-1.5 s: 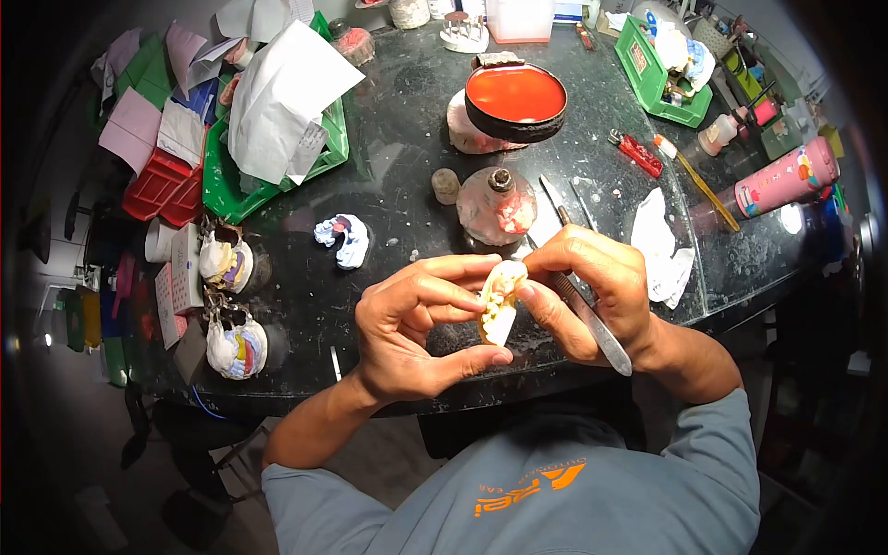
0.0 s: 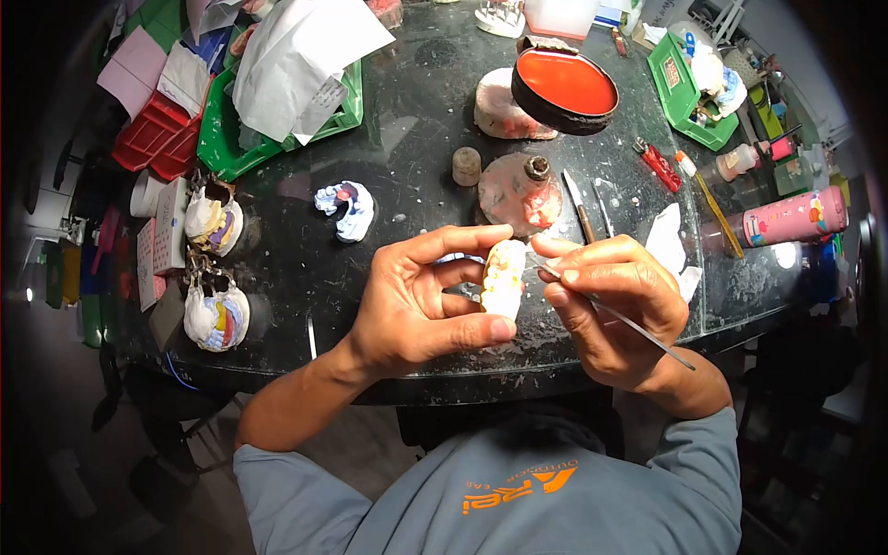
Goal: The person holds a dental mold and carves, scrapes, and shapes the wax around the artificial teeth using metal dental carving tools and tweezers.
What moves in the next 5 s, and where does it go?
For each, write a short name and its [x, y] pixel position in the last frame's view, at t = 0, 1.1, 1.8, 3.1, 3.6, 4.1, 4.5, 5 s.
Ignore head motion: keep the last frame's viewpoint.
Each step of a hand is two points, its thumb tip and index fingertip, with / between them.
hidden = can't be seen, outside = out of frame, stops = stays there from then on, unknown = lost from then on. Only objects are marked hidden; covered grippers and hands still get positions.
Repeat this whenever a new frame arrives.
yellow dental mold with teeth: [504, 280] [505, 287] [505, 286] [501, 288] [493, 292] stops
flat steel carving tool: [615, 315] [611, 345] [606, 342] stops
right hand: [540, 298]/[565, 274] [549, 307]/[572, 312] [547, 305]/[562, 305] [544, 311]/[559, 313] stops

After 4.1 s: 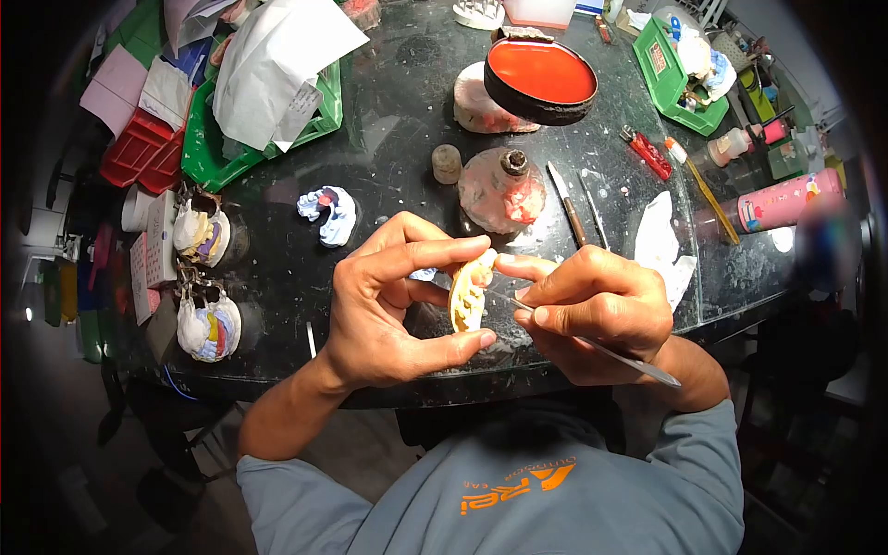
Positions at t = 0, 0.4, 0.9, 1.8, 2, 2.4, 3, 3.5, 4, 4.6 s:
yellow dental mold with teeth: [469, 291] [471, 292] [469, 292] [497, 284] [489, 277] [467, 273] [463, 277] [453, 292] stops
flat steel carving tool: [586, 340] [589, 338] [588, 341] [598, 325] [599, 320] [585, 342] [589, 333] [564, 344] [563, 359] [557, 364]
left hand: [481, 341]/[485, 241] [483, 340]/[486, 244] [483, 338]/[489, 245] [476, 297]/[504, 244] [443, 253]/[496, 243] [411, 218]/[465, 261] [409, 213]/[474, 268] [433, 229]/[477, 286] [431, 241]/[477, 287] [438, 245]/[470, 291]
right hand: [523, 312]/[536, 317] [524, 310]/[538, 316] [524, 311]/[538, 317] [533, 292]/[549, 286] [535, 293]/[554, 283] [521, 314]/[532, 303] [525, 308]/[540, 297] [502, 326]/[521, 325] [498, 336]/[516, 338] [501, 347]/[503, 344]

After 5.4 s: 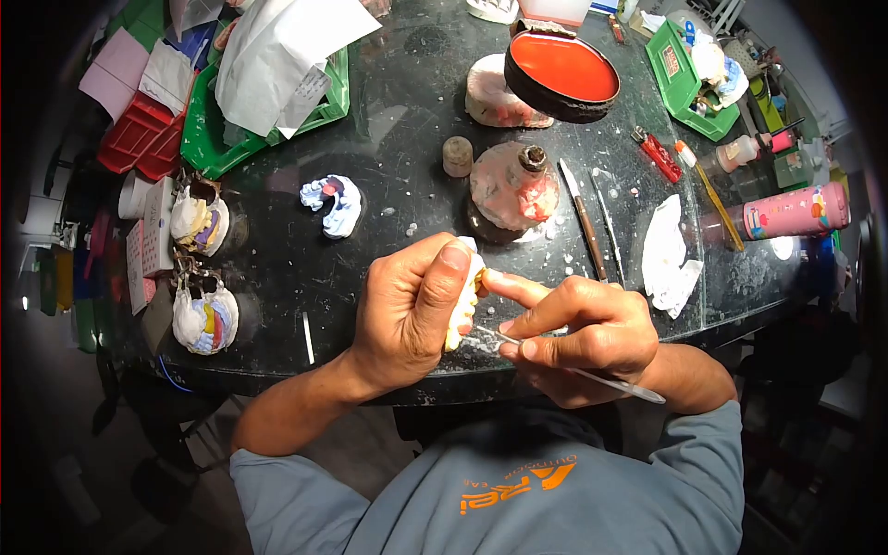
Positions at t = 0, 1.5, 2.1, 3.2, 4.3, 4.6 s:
left hand: [455, 239]/[474, 295] [458, 246]/[469, 295] [456, 251]/[472, 298] stops

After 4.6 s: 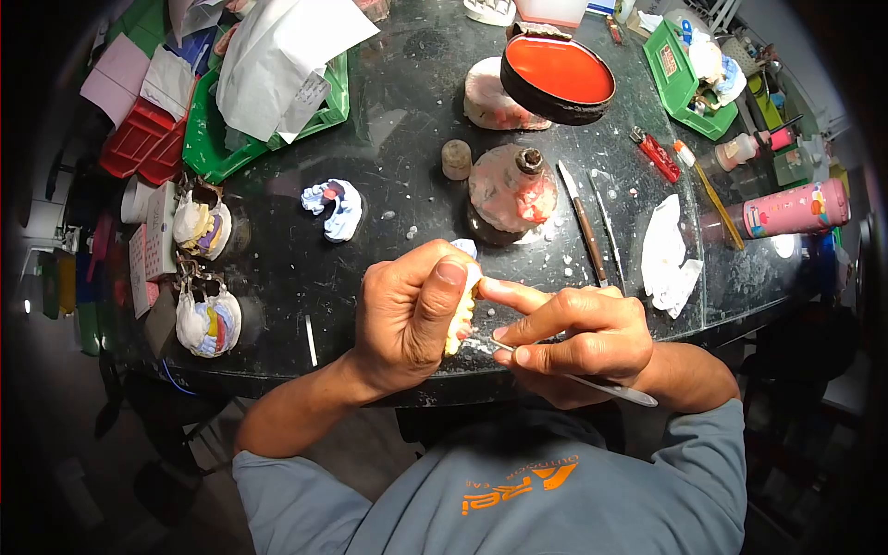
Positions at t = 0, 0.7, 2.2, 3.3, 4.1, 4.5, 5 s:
yellow dental mold with teeth: [463, 305] [464, 316] [462, 307] [459, 309] [442, 282] [417, 260] [422, 261]
flat steel carving tool: [566, 375] [569, 375] [567, 374] [567, 381] [616, 296] [673, 233] [670, 196]
left hand: [450, 259]/[477, 295] [464, 276]/[472, 296] [441, 253]/[477, 295] [439, 253]/[478, 299] [411, 218]/[460, 272] [378, 192]/[436, 246] [387, 194]/[439, 248]
right hand: [511, 351]/[521, 356] [512, 354]/[512, 354] [507, 353]/[517, 357] [502, 363]/[530, 365] [556, 276]/[582, 275] [621, 211]/[638, 198] [620, 157]/[639, 141]

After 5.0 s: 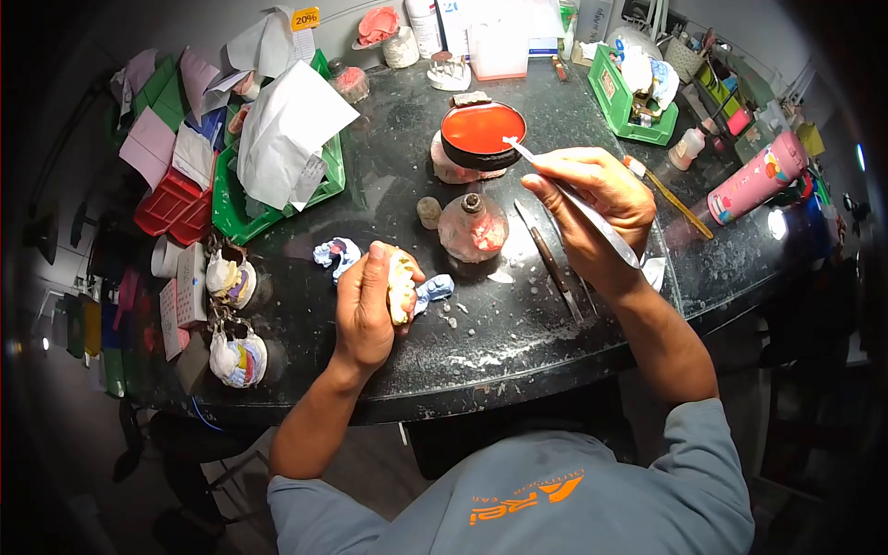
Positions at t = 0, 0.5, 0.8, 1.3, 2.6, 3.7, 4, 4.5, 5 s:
yellow dental mold with teeth: [401, 287] [396, 288] [404, 294] [420, 296] [433, 309] [428, 309] [433, 301] [438, 282] [443, 274]
flat steel carving tool: [576, 203] [580, 215] [583, 250] [510, 317] [514, 344] [515, 345] [531, 318] [541, 306] [550, 307]
left hand: [370, 240]/[415, 279] [365, 241]/[414, 281] [372, 245]/[422, 286] [388, 250]/[439, 288] [408, 259]/[453, 302] [411, 265]/[443, 303] [403, 267]/[439, 283] [405, 269]/[429, 271] [434, 287]/[427, 279]
right hand: [530, 184]/[538, 168] [539, 195]/[548, 181] [530, 224]/[543, 209] [468, 317]/[474, 295] [473, 341]/[477, 331] [472, 337]/[483, 331] [485, 303]/[498, 299] [494, 290]/[501, 285] [503, 286]/[510, 282]

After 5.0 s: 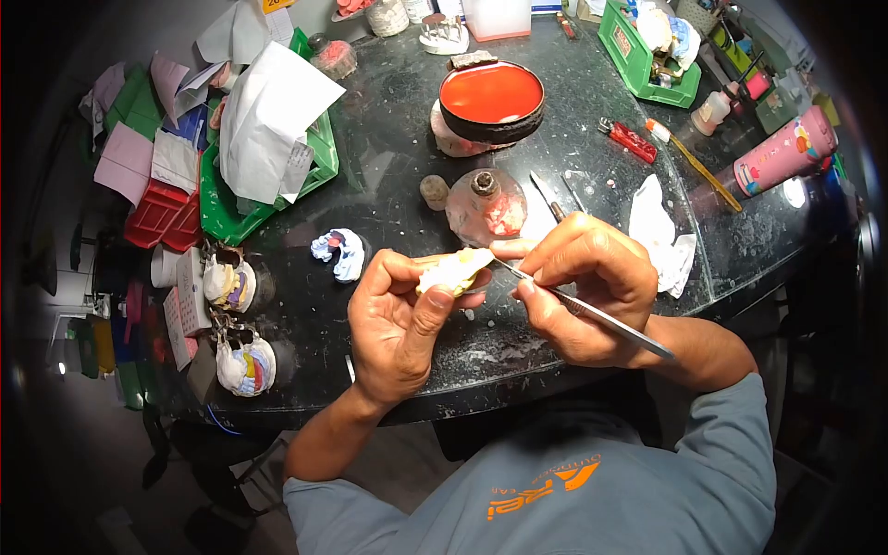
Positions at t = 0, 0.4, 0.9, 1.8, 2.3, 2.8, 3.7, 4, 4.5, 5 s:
yellow dental mold with teeth: [455, 272] [475, 290] [473, 297] [473, 298] [473, 299] [472, 298] [461, 282] [443, 279] [432, 282] [432, 288]
flat steel carving tool: [583, 308] [580, 321] [573, 334] [576, 330] [576, 330] [572, 333] [580, 221] [581, 223] [577, 278] [564, 322]
left hand: [446, 289]/[436, 277] [493, 342]/[453, 256] [498, 351]/[467, 249] unknown
right hand: [526, 284]/[536, 280] [522, 292]/[533, 292] [513, 307]/[522, 305] [514, 299]/[535, 302] [515, 300]/[536, 303] [514, 306]/[529, 306] [529, 216]/[531, 188] [531, 214]/[533, 190] [520, 271]/[524, 256] [513, 321]/[510, 304]

